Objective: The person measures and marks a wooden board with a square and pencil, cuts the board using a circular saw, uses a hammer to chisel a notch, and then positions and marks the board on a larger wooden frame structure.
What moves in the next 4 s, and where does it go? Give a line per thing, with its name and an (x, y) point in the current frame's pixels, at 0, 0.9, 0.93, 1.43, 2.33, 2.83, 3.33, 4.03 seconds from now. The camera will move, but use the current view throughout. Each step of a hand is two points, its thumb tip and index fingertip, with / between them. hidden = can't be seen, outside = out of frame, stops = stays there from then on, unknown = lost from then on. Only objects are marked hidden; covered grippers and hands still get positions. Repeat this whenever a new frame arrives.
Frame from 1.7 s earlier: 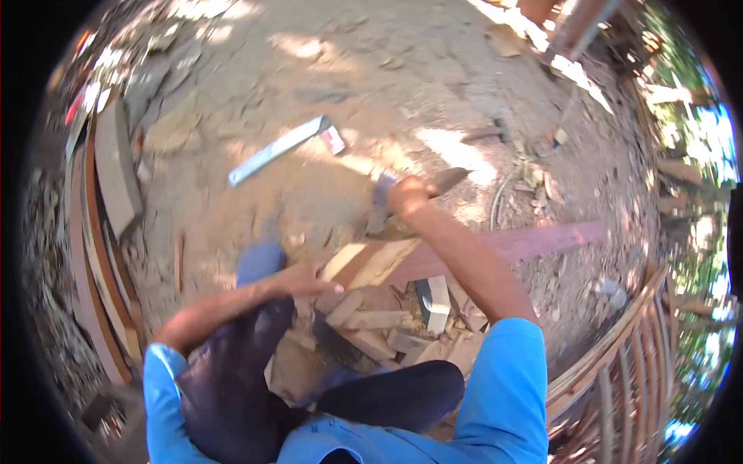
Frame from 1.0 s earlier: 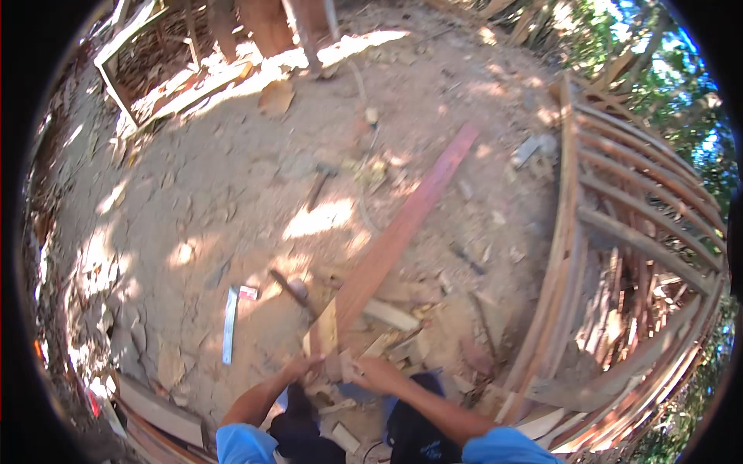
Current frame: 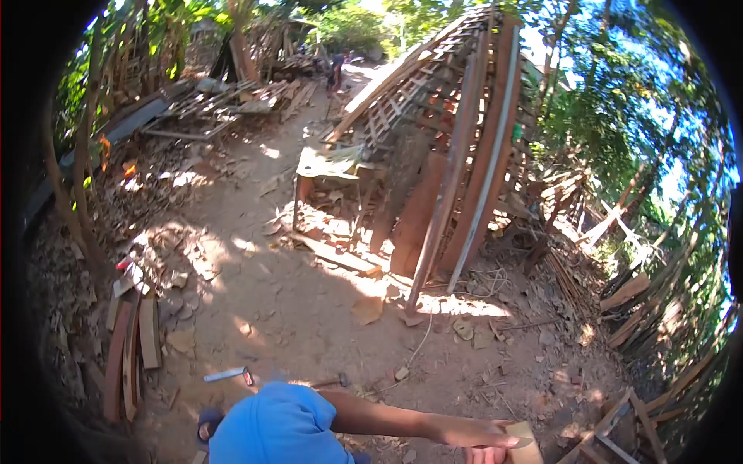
long reddish wooden board: (525, 447) (632, 312) (633, 312) (632, 343) (632, 354) (631, 361) (645, 371) (653, 395)
left hand: (510, 441)/(495, 453) (645, 278)/(646, 288) (646, 279)/(648, 289) (661, 299)/(662, 311) (620, 347)/(617, 354) (630, 362)/(626, 368) (646, 368)/(643, 374) (654, 387)/(649, 392)
right hand: (496, 439)/(524, 427) (641, 317)/(654, 320) (635, 325)/(647, 329) (586, 376)/(585, 380) (631, 355)/(623, 362) (632, 366)/(626, 373) (638, 381)/(633, 385) (642, 387)/(636, 389)

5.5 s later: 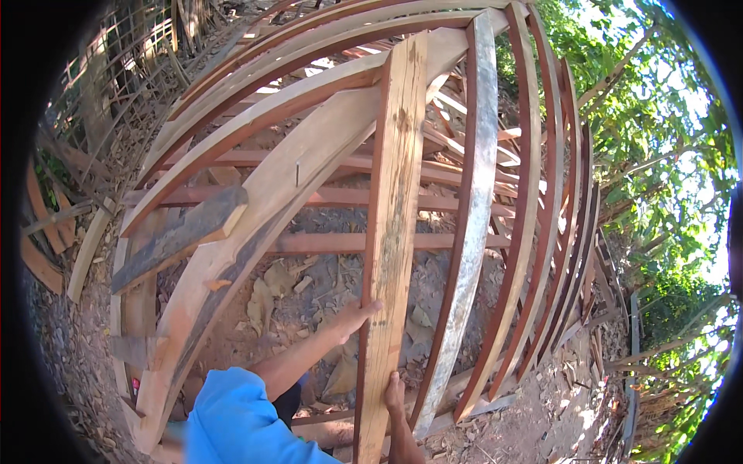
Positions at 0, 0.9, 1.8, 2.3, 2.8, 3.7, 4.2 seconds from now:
long reddish wooden board: (388, 261) (361, 306) (363, 325) (360, 321) (361, 319) (359, 315) (358, 309)
left hand: (381, 301)/(376, 303) (360, 280)/(358, 277) (362, 282)/(359, 274) (356, 280)/(356, 271) (356, 276)/(354, 269) stops
right hand: (395, 368)/(386, 378) (379, 349)/(369, 356) (379, 355)/(367, 366) (377, 354)/(362, 367) (377, 351)/(363, 364) (374, 351)/(362, 365) (372, 347)/(361, 357)

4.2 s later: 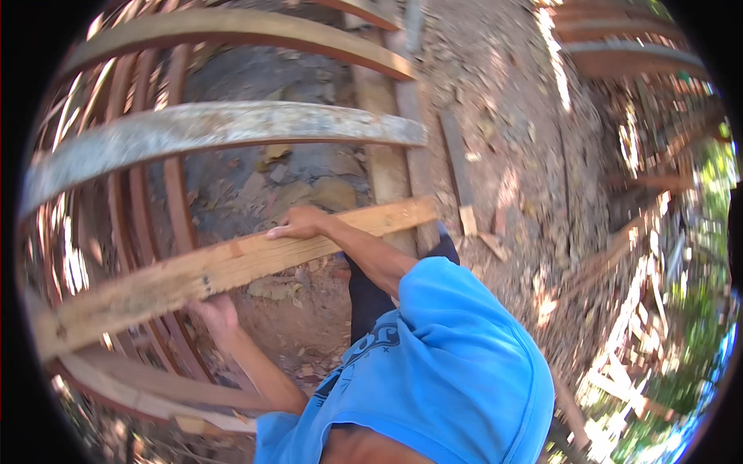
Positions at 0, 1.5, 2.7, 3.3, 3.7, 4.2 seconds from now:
long reddish wooden board: (226, 264) (170, 250) (133, 223) (126, 226) (116, 216) (118, 216)
left hand: (185, 295)/(191, 269) (128, 291)/(133, 276) (278, 419)/(277, 417) stops
right hand: (273, 237)/(293, 235) (261, 237)/(264, 222) (165, 240)/(183, 226) (170, 247)/(183, 227) (169, 240)/(185, 221) (168, 243)/(187, 217)

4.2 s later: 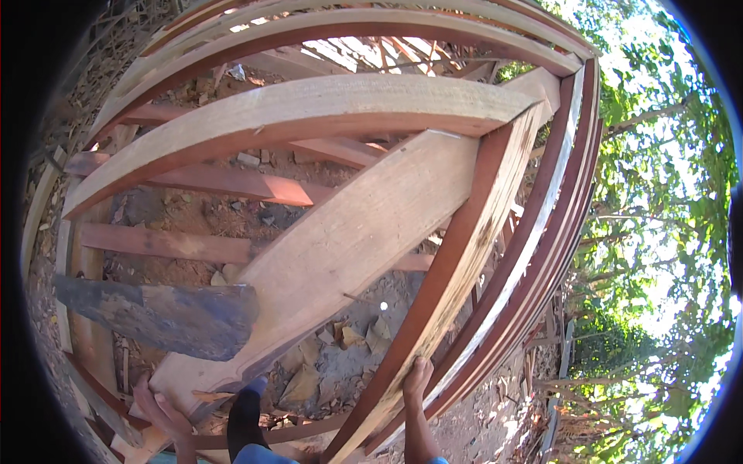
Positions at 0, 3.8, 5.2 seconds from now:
long reddish wooden board: (447, 290) (464, 276) (464, 276)
left hand: (155, 390)/(145, 374) (185, 392)/(163, 370) (274, 386)/(267, 377)

